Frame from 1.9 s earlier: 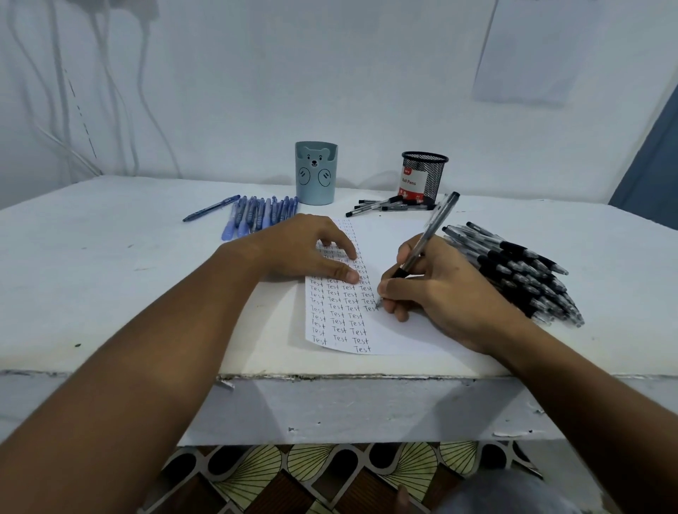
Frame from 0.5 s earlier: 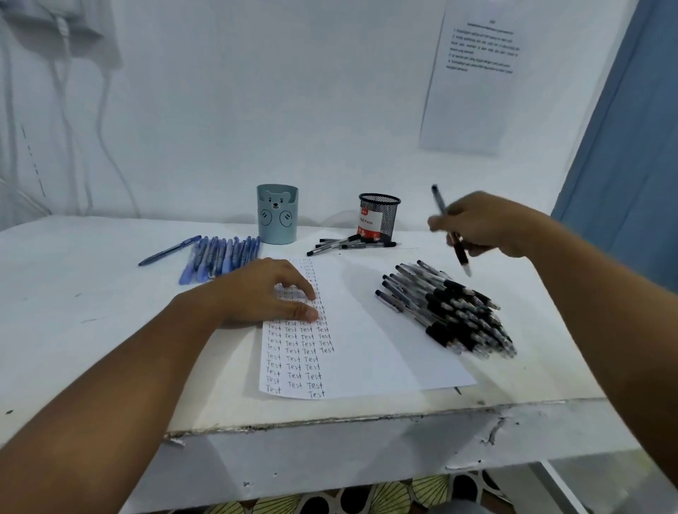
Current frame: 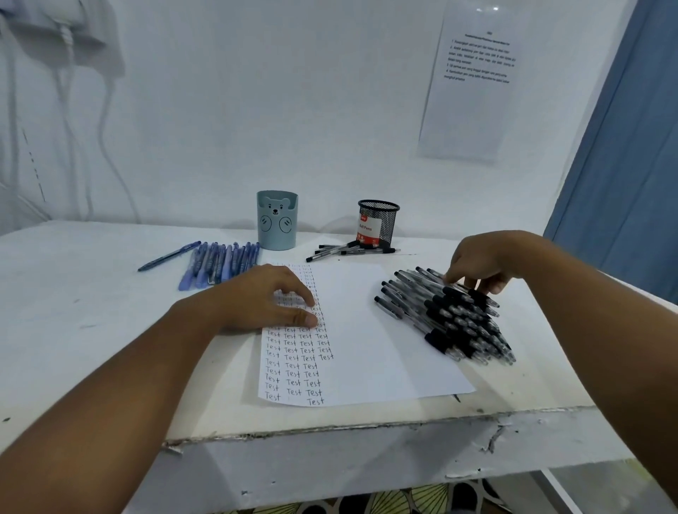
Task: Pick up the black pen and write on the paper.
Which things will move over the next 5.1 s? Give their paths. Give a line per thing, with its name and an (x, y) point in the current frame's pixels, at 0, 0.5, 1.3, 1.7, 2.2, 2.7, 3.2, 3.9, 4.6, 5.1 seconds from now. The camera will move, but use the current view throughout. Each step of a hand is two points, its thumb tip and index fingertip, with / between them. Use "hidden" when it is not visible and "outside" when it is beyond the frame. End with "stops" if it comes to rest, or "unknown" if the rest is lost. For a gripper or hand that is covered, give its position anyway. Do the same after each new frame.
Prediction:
black pen with clear barrel: (333, 252) (333, 252) (333, 252) (335, 258) (329, 256) (351, 226) (364, 261) (361, 305) stops
left hand: (318, 321)/(318, 303) (315, 309)/(314, 303) (276, 285)/(290, 284) (280, 287)/(294, 285) (282, 290)/(294, 287) (292, 300)/(300, 297) (304, 306)/(307, 301) (316, 335)/(321, 307) (320, 330)/(323, 310) (321, 328)/(323, 309)
right hand: (446, 282)/(456, 286) (433, 264)/(452, 272) (354, 248)/(343, 240) (361, 254)/(358, 253) (351, 248)/(349, 246) (344, 247)/(351, 214) (346, 277)/(366, 234) (339, 314)/(367, 265) (336, 345)/(355, 311) (333, 345)/(353, 316)

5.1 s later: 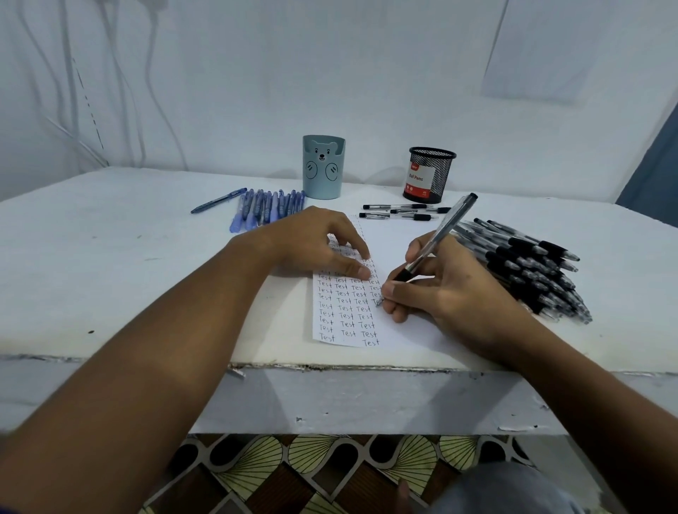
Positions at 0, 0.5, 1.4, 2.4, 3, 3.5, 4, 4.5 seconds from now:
black pen with clear barrel: (428, 249) (432, 247) (439, 246) (449, 242) (469, 231) (525, 212) (523, 238) hidden
left hand: (374, 273)/(375, 255) (374, 273)/(374, 256) (374, 273)/(373, 256) (358, 253)/(362, 249) (359, 251)/(362, 248) (360, 249)/(363, 247) (360, 250)/(363, 247) (336, 237)/(343, 237)
right hand: (388, 289)/(411, 260) (392, 287)/(413, 257) (398, 289)/(420, 257) (430, 230)/(436, 247) (458, 210)/(460, 227) (493, 213)/(523, 219) (483, 232)/(512, 233) (429, 205)/(426, 200)

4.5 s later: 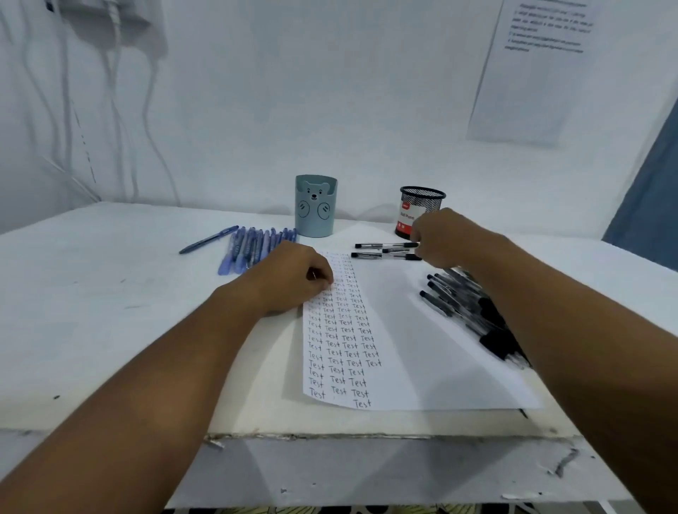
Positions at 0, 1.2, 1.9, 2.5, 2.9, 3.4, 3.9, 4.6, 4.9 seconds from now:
black pen with clear barrel: (387, 255) (428, 237) (424, 301) (423, 305) (423, 306) (423, 301) (426, 302) (429, 302) (435, 300)
left hand: (327, 280)/(334, 280) (338, 289)/(348, 289) (362, 320)/(364, 295) stops
right hand: (421, 247)/(418, 241) (424, 231)/(432, 182) (385, 333)/(407, 303) (382, 351)/(403, 324) (383, 351)/(403, 323) (381, 350)/(400, 324) (387, 352)/(405, 323) (391, 348)/(408, 319) (395, 342)/(413, 316)

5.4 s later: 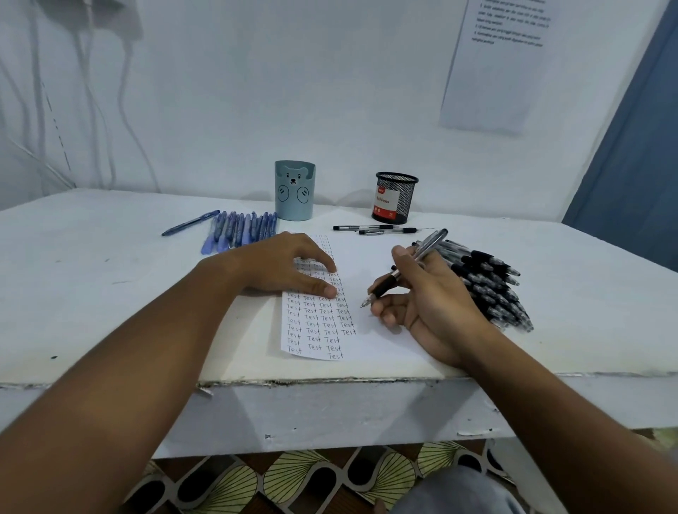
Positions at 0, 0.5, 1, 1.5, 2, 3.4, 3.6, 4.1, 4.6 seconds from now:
black pen with clear barrel: (405, 267) (433, 242) (479, 229) (476, 248) (479, 250) hidden (479, 251) stops
black pen with clear barrel: (388, 231) (388, 231) (388, 231) (388, 231) (388, 231) (363, 178) (386, 195) (398, 228) (388, 253)
left hand: (336, 290)/(340, 270) (336, 291)/(340, 270) (335, 291)/(340, 268) (336, 291)/(340, 269) (337, 292)/(340, 270) (305, 256)/(316, 258) (312, 263)/(323, 262) (319, 269)/(325, 266) (336, 295)/(341, 271)
right hand: (394, 249)/(400, 260) (427, 218)/(422, 236) (451, 232)/(484, 238) (451, 248)/(471, 248) (447, 243)/(472, 245) (358, 168)/(353, 157) (389, 170)/(391, 140) (396, 205)/(409, 189) (383, 235)/(386, 253)

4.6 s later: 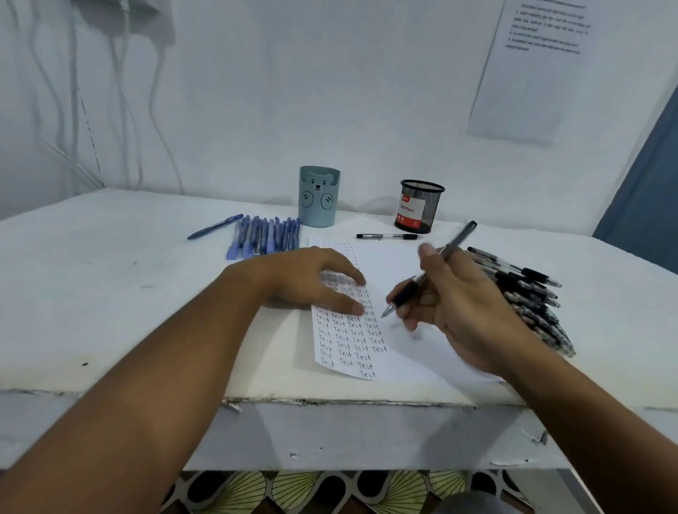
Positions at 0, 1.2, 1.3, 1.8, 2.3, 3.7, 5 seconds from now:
black pen with clear barrel: (429, 269) (426, 296) (428, 293) (432, 291) (437, 292) (447, 287) (501, 266)
right hand: (419, 249)/(421, 267) (387, 336)/(408, 309) (388, 334)/(408, 308) (393, 337)/(410, 307) (399, 335)/(418, 304) (448, 259)/(431, 285) (473, 256)/(493, 258)

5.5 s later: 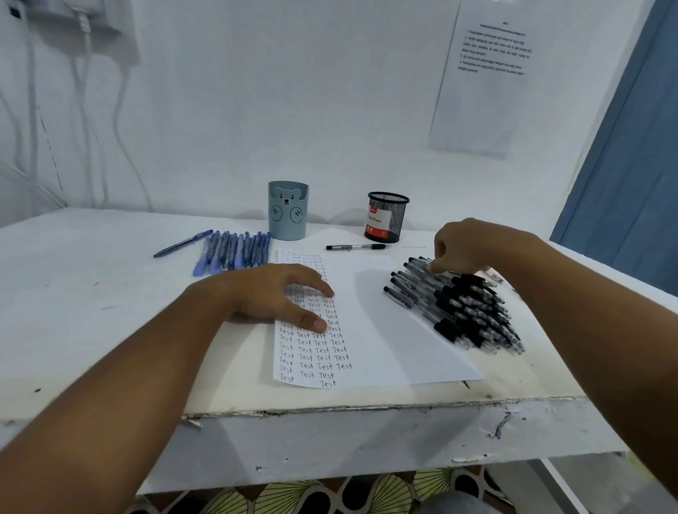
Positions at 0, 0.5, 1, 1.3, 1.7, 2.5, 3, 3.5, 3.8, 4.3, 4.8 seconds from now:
black pen with clear barrel: (484, 274) (520, 288) (508, 289) (499, 290) (495, 297) hidden hidden hidden hidden hidden hidden
black pen with clear barrel: (357, 247) (357, 247) (357, 247) (357, 247) (357, 247) (357, 247) (350, 246) (352, 219) (369, 231) (379, 251) (387, 294)
left hand: (326, 329)/(337, 293) (327, 322)/(337, 293) (330, 313)/(337, 294) (331, 313)/(338, 294) (332, 314)/(338, 293) (307, 286)/(314, 284) (282, 278)/(292, 275) (291, 285)/(301, 282) (311, 293)/(310, 287) (317, 304)/(316, 290) (330, 324)/(335, 296)
right hand: (428, 263)/(448, 266) (476, 250)/(480, 257) (511, 277)/(498, 280) (506, 292)/(498, 289) (493, 287)/(484, 291) (437, 229)/(433, 237) (360, 250)/(348, 238) (349, 215)/(348, 207) (368, 217)/(364, 191) (371, 234)/(376, 212) (380, 267)/(387, 286)

